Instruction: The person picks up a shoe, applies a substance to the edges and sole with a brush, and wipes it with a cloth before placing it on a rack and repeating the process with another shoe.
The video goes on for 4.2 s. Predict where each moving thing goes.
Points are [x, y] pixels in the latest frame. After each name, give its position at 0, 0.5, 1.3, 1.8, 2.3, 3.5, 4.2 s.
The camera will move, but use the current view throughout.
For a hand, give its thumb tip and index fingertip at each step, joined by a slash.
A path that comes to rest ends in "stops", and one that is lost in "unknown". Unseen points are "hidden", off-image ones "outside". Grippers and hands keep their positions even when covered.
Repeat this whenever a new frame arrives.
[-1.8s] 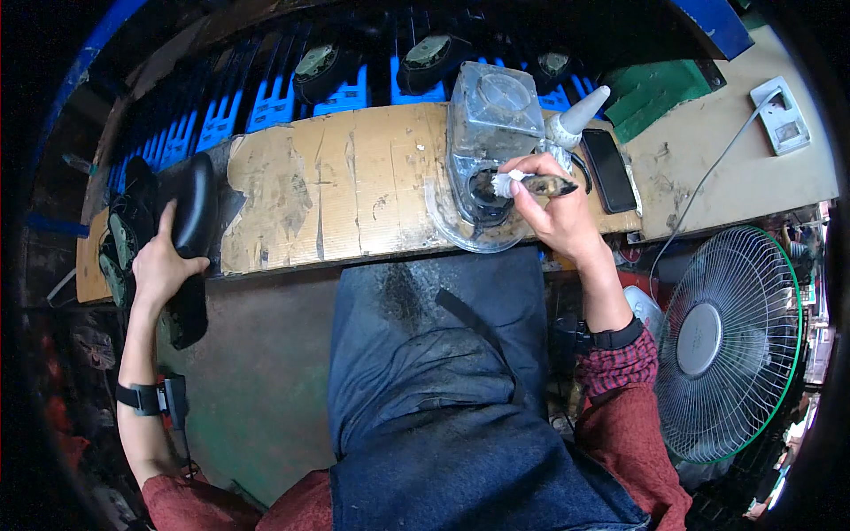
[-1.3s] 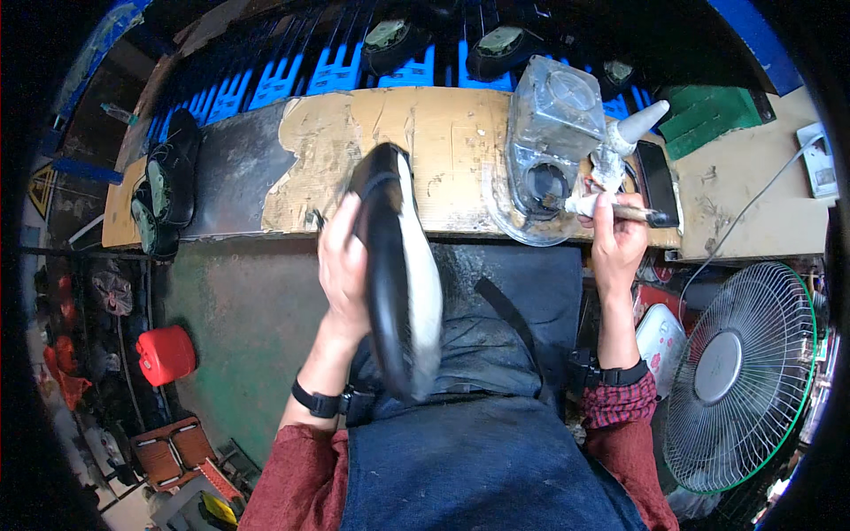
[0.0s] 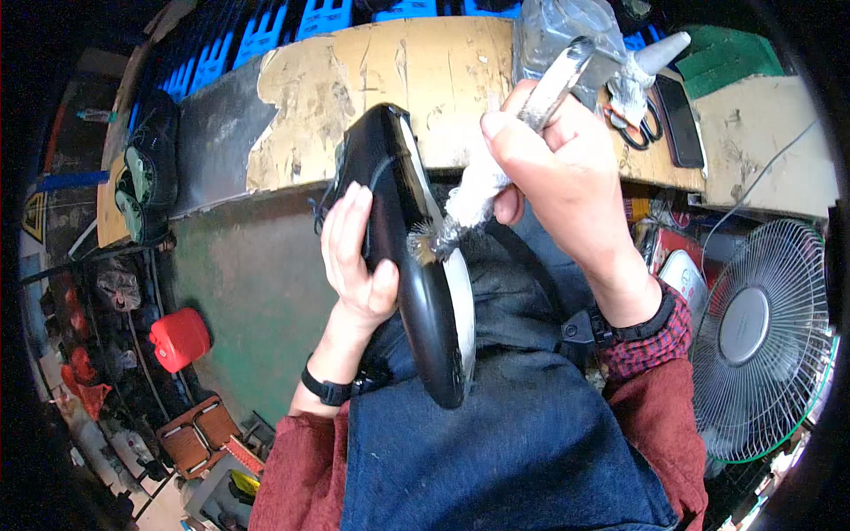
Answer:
black leather shoe with white bottom: [409, 252] [412, 250] [409, 223] [403, 204] [394, 211] [436, 202] [424, 203]
brush with white-wrapped handle: [494, 162] [583, 390] [614, 13] [555, 131] [513, 148] [427, 57] [509, 257]
left hand: [394, 261]/[364, 206] [395, 216]/[374, 193] [426, 332]/[408, 198] [405, 308]/[419, 199] [374, 259]/[409, 182] [388, 226]/[437, 221] [381, 204]/[439, 188]
right hand: [481, 124]/[490, 143] [549, 399]/[577, 357] outside [503, 116]/[524, 108] [488, 151]/[504, 128] [408, 48]/[432, 56] [471, 274]/[498, 260]

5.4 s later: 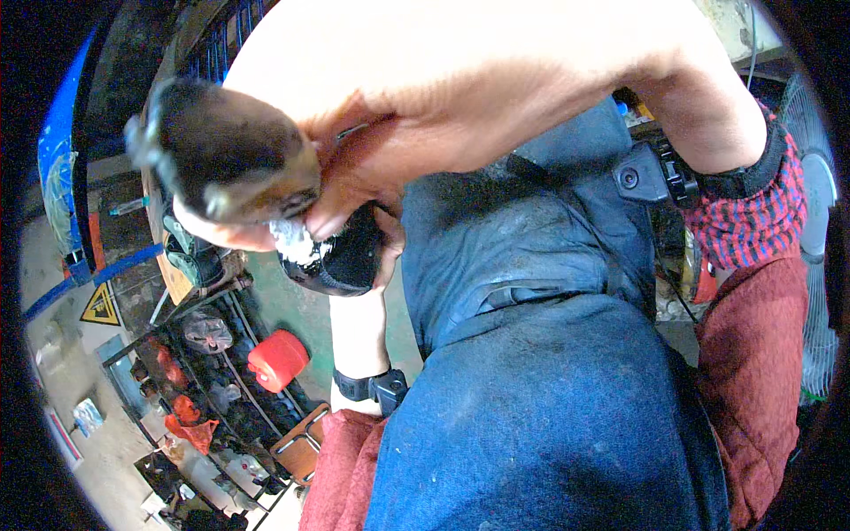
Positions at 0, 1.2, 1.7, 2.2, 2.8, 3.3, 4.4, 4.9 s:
black leather shoe with white bottom: [335, 252] [331, 241] [329, 168] [260, 28] outside stops
black leather shoe with pink and white bottom: [197, 252] [197, 252] [197, 252] [197, 252] [197, 252] [137, 196] [385, 208] [397, 212]
brush with white-wrapped handle: [259, 192] [277, 135] outside outside outside outside [355, 45] [331, 34]
left hand: [318, 197]/[381, 167] [320, 184]/[372, 158] [315, 194]/[389, 163] [274, 34]/[224, 49] [218, 66]/[188, 77] [233, 222]/[191, 184] [338, 209]/[324, 194] [345, 224]/[317, 187]
right hand: [386, 165]/[385, 122] [400, 85]/[400, 76] [356, 15]/[364, 24] outside outside outside [353, 26]/[363, 35] [316, 26]/[336, 32]

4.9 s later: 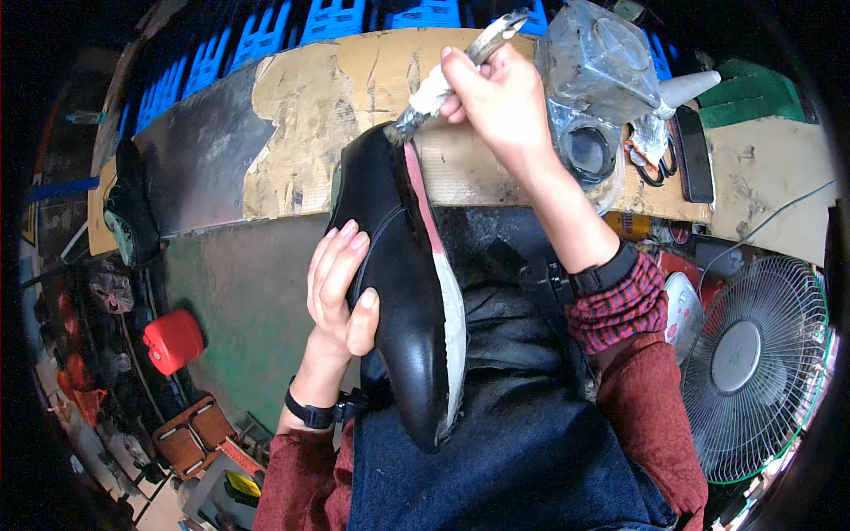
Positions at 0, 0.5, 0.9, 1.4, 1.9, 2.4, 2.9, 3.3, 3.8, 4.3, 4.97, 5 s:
black leather shoe with pink and white bottom: [401, 279] [411, 289] [416, 284] [415, 266] [418, 260] [412, 248] [424, 232] [423, 234] [425, 237] [405, 321] [365, 298] [368, 290]
brush with white-wrapped handle: [449, 77] [531, 280] [570, 473] [737, 378] [625, 285] [659, 151] [597, 222] [470, 80] [528, 281] [494, 313] [490, 275] [500, 258]
left hand: [367, 291]/[355, 245] [374, 266]/[371, 261] [392, 248]/[370, 231] [417, 375]/[404, 231] [415, 358]/[431, 233] [326, 248]/[417, 223] [411, 290]/[404, 252] [406, 296]/[401, 253] [390, 272]/[417, 245] [354, 260]/[393, 233] [331, 287]/[396, 248] [332, 286]/[397, 248]
right hand: [443, 58]/[453, 76] [522, 246]/[531, 254] [534, 479]/[569, 444] [803, 351]/[774, 316] [640, 285]/[642, 230] [645, 139]/[651, 140] [604, 194]/[600, 200] [458, 51]/[474, 73] [498, 284]/[513, 276] [471, 386]/[496, 312] [514, 305]/[497, 241] [515, 300]/[497, 237]

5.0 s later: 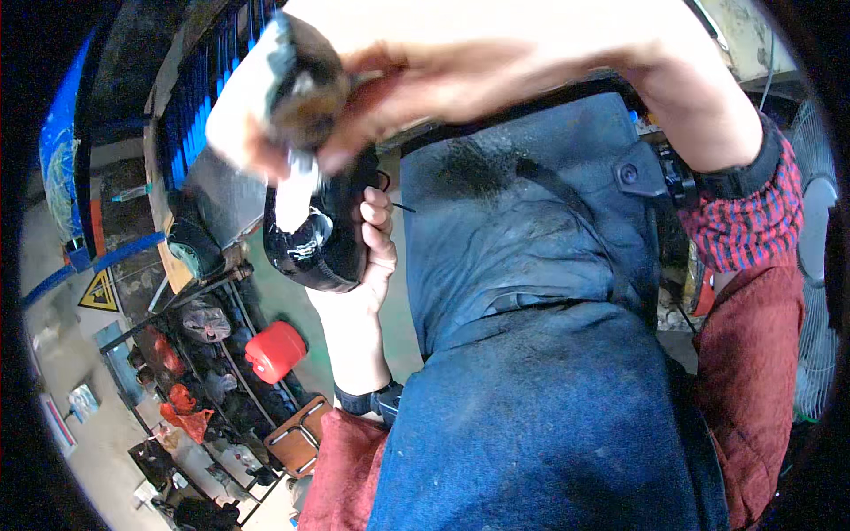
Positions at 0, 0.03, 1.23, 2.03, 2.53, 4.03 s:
black leather shoe with pink and white bottom: [323, 219] [322, 211] [303, 156] outside stops
black leather shoe with pink and white bottom: [193, 242] [193, 242] [193, 242] [193, 242] [203, 223] [382, 213]
brush with white-wrapped handle: [303, 133] [304, 117] outside outside [550, 4] [383, 70]
left hand: [297, 219]/[352, 174] [297, 217]/[352, 174] [276, 206]/[361, 172] outside [203, 227]/[178, 233] [381, 255]/[342, 198]
right hand: [320, 145]/[325, 110] [319, 140]/[324, 108] outside outside [542, 8]/outside [357, 46]/[375, 56]

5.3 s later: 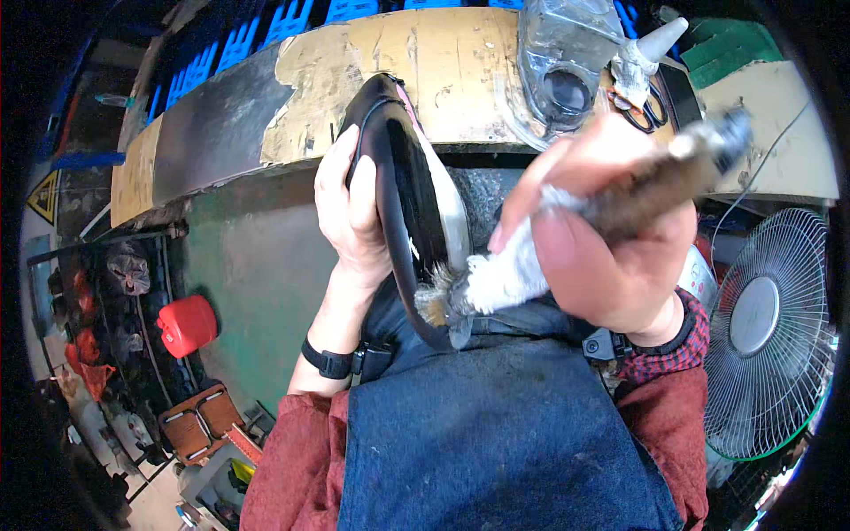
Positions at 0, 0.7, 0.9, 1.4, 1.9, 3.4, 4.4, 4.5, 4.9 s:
black leather shoe with pink and white bottom: [409, 210] [387, 157] [406, 178] [410, 185] [429, 174] hidden [385, 159] [382, 156] [402, 152]
brush with white-wrapped handle: [551, 246] outside outside [523, 136] [629, 91] [370, 213] [506, 34] [489, 10] outside
left hand: [396, 178]/[370, 158] [407, 268]/[384, 143] [416, 279]/[405, 151] [385, 172]/[419, 149] [374, 203]/[433, 199] [357, 202]/[382, 190] [345, 182]/[421, 175] [343, 182]/[421, 178] [414, 242]/[358, 180]
right hand: [525, 228]/[542, 201] outside outside [512, 120]/[520, 110] [624, 84]/[627, 88] [424, 273]/[435, 208] [486, 54]/[482, 51] [513, 28]/[509, 35] outside

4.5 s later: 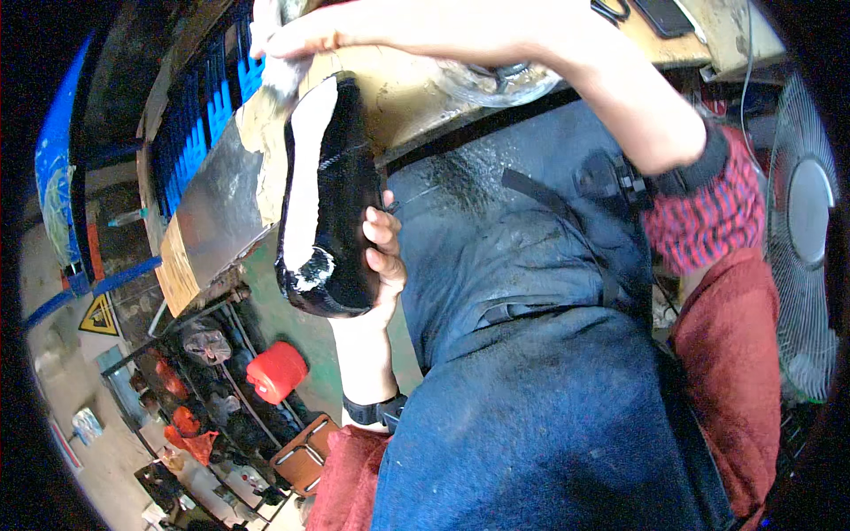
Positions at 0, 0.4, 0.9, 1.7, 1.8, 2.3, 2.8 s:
black leather shoe with pink and white bottom: [327, 196] [359, 174] [333, 167] [283, 175] [279, 181] [280, 190] [230, 78]
brush with white-wrapped handle: [283, 46] outside [383, 47] outside stops
crumpled whitish cloth: hidden hidden hidden outside outside [308, 156] outside
left hand: [314, 228]/[385, 191] [396, 256]/[338, 213] [359, 252]/[326, 204] [309, 201]/[339, 167] [306, 197]/[334, 163] [304, 215]/[322, 183] [231, 66]/[208, 85]
right hand: [307, 47]/[327, 45] outside [366, 53]/[370, 40] outside outside [339, 153]/[326, 99] [583, 21]/outside

